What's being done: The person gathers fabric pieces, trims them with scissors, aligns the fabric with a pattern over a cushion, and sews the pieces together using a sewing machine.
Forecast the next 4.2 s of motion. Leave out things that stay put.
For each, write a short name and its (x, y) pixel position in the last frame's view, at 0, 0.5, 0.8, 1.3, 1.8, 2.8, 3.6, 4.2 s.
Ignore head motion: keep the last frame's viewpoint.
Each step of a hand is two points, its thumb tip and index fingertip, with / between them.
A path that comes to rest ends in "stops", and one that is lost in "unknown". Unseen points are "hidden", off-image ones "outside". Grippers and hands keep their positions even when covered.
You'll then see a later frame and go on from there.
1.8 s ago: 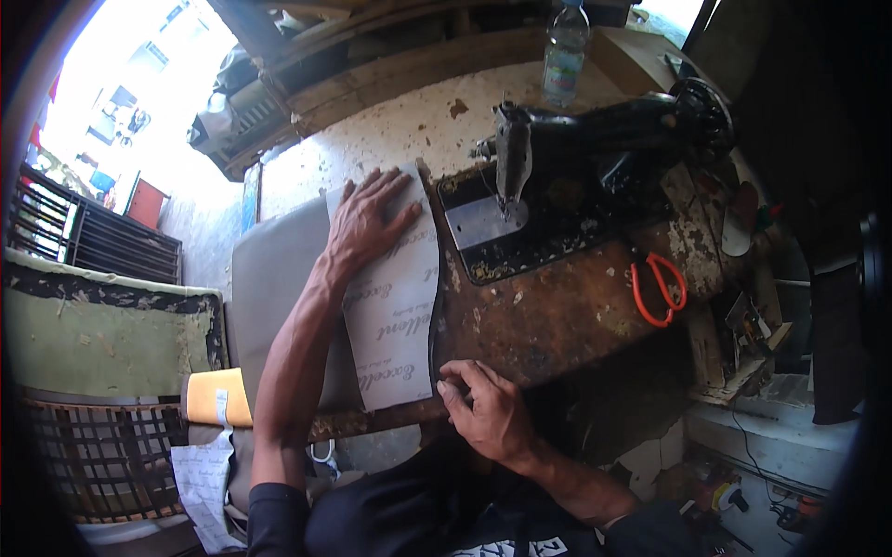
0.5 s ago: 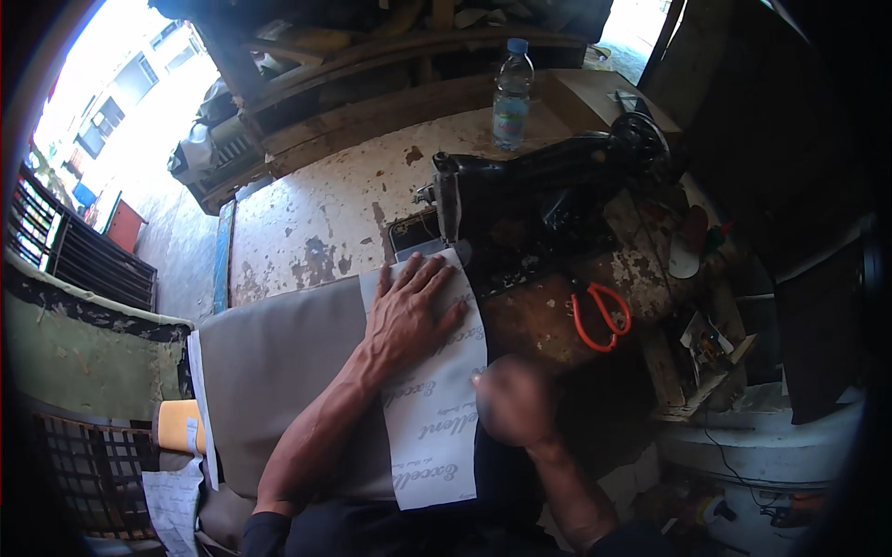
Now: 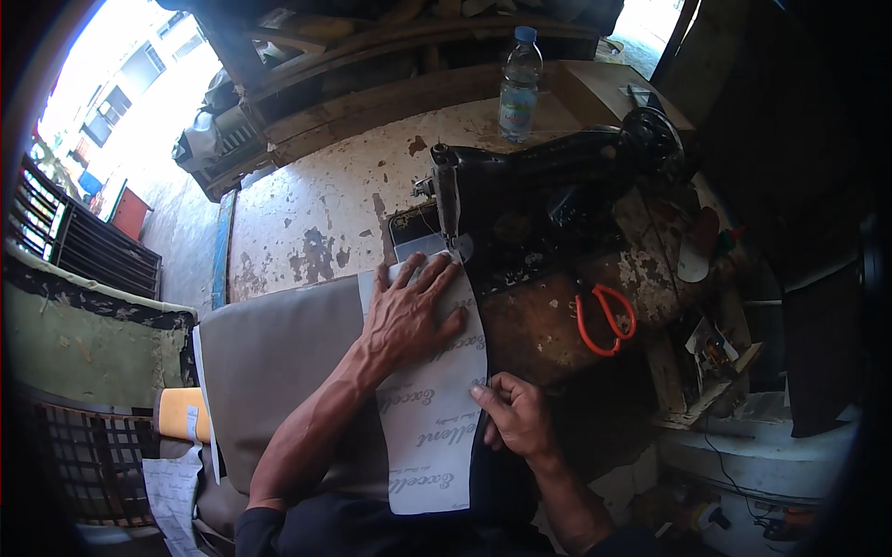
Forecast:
gray vinyl fabric with white printed panel: (344, 387) (339, 383) (333, 383) (346, 375) (341, 375) (345, 343) (341, 326) (349, 324)
left hand: (457, 315)/(451, 262) (456, 309)/(448, 257) (443, 312)/(437, 261) (466, 310)/(459, 257) (463, 312)/(455, 261) (452, 309)/(448, 269) (449, 292)/(456, 269) (457, 318)/(456, 278)
right hand: (474, 389)/(479, 406) (486, 278)/(485, 286) (427, 205)/(418, 186) (462, 202)/(452, 176) (462, 209)/(448, 186) (455, 200)/(449, 178) (449, 206)/(445, 177) (449, 196)/(448, 175)

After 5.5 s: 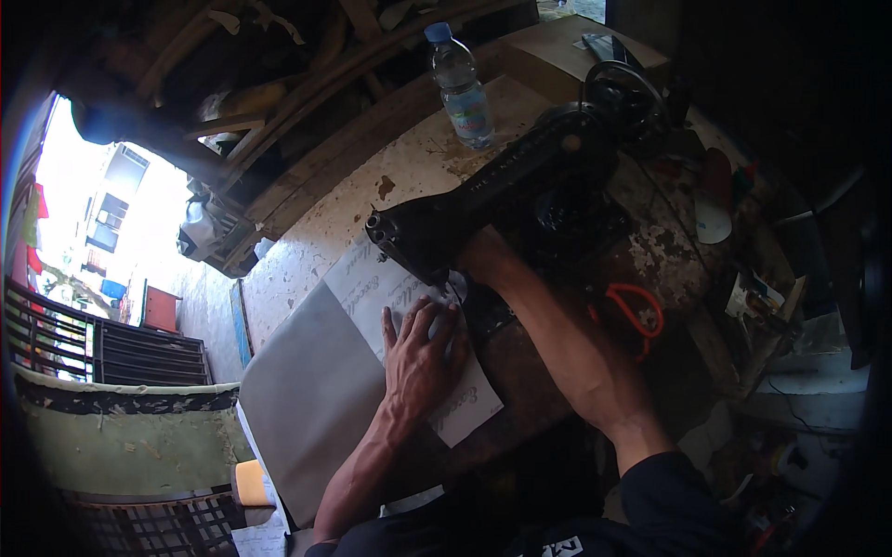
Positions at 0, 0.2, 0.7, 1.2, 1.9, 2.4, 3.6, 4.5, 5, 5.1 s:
gray vinyl fabric with white printed panel: (362, 373) (360, 373) (355, 369) (349, 364) (351, 364) (344, 364) (351, 370) (339, 354) (343, 335) (340, 329)
left hand: (464, 335)/(461, 309) (457, 330)/(454, 302) (459, 356)/(458, 310) (458, 331)/(455, 299) (449, 335)/(457, 303) (424, 335)/(439, 311) (453, 348)/(457, 307) (450, 339)/(451, 295) stops
right hand: (432, 230)/(424, 202) (430, 239)/(418, 210) (431, 245)/(416, 210) (475, 340)/(492, 338) (478, 340)/(480, 336) (489, 353)/(477, 335) (493, 347)/(478, 334) (487, 327)/(472, 313) stops

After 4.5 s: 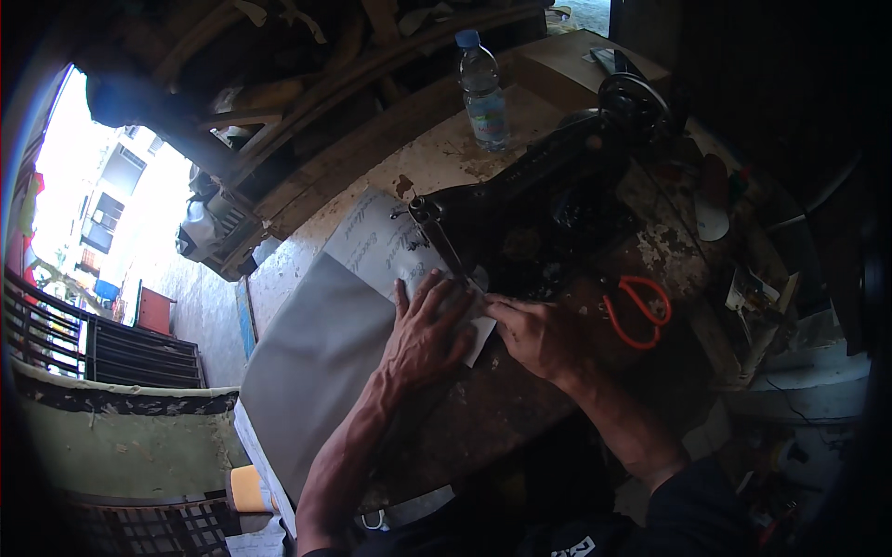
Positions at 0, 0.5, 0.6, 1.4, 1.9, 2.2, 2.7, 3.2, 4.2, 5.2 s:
gray vinyl fabric with white printed panel: (355, 348) (360, 328) (358, 322) (341, 303) (344, 289) (336, 286) (347, 285) (337, 288) (279, 347) (283, 394)
orange-handled scissors: (627, 302) (627, 302) (627, 302) (627, 302) (627, 302) (627, 302) (627, 302) (627, 302) (616, 313) (502, 406)
left hand: (467, 333)/(468, 290) (471, 338)/(466, 296) (470, 338)/(465, 294) (460, 338)/(468, 301) (458, 330)/(471, 298) (447, 325)/(462, 293) (464, 337)/(478, 309) (450, 317)/(464, 294) (350, 332)/(346, 321) (373, 408)/(361, 396)
right hand: (504, 320)/(489, 306) (500, 322)/(489, 307) (501, 321)/(490, 304) (496, 312)/(492, 303) (447, 232)/(433, 208) (449, 237)/(437, 215) (455, 222)/(439, 207) (450, 232)/(438, 208) (648, 305)/(632, 260) (506, 390)/(514, 355)

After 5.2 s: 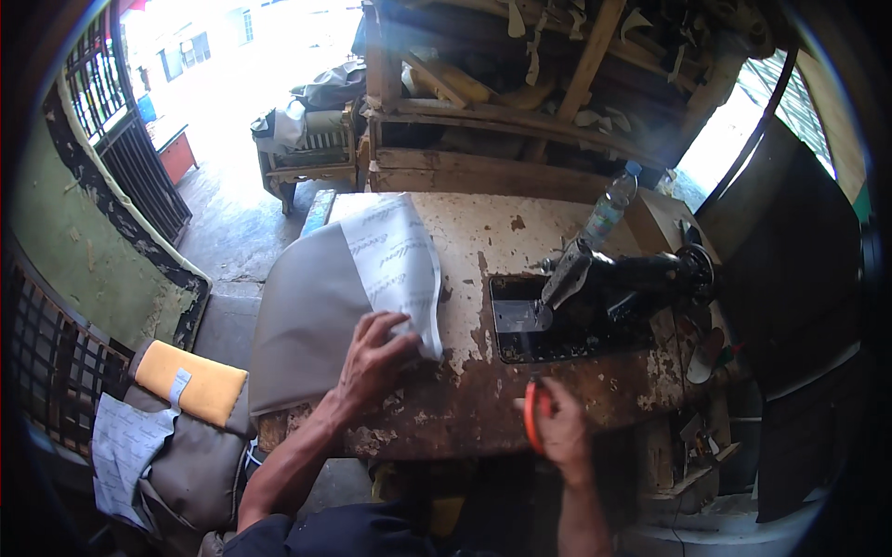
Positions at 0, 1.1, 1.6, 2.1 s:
gray vinyl fabric with white printed panel: (341, 299) (445, 391) (426, 390) (427, 406)
orange-handled scissors: (535, 407) (641, 397) stops
left hand: (415, 362)/(419, 344) (533, 315)/(508, 296) (539, 309)/(515, 296) (533, 280)/(529, 268)
right hand: (527, 404)/(541, 382) (545, 400)/(536, 388) (529, 387)/(515, 381) (505, 397)/(527, 381)

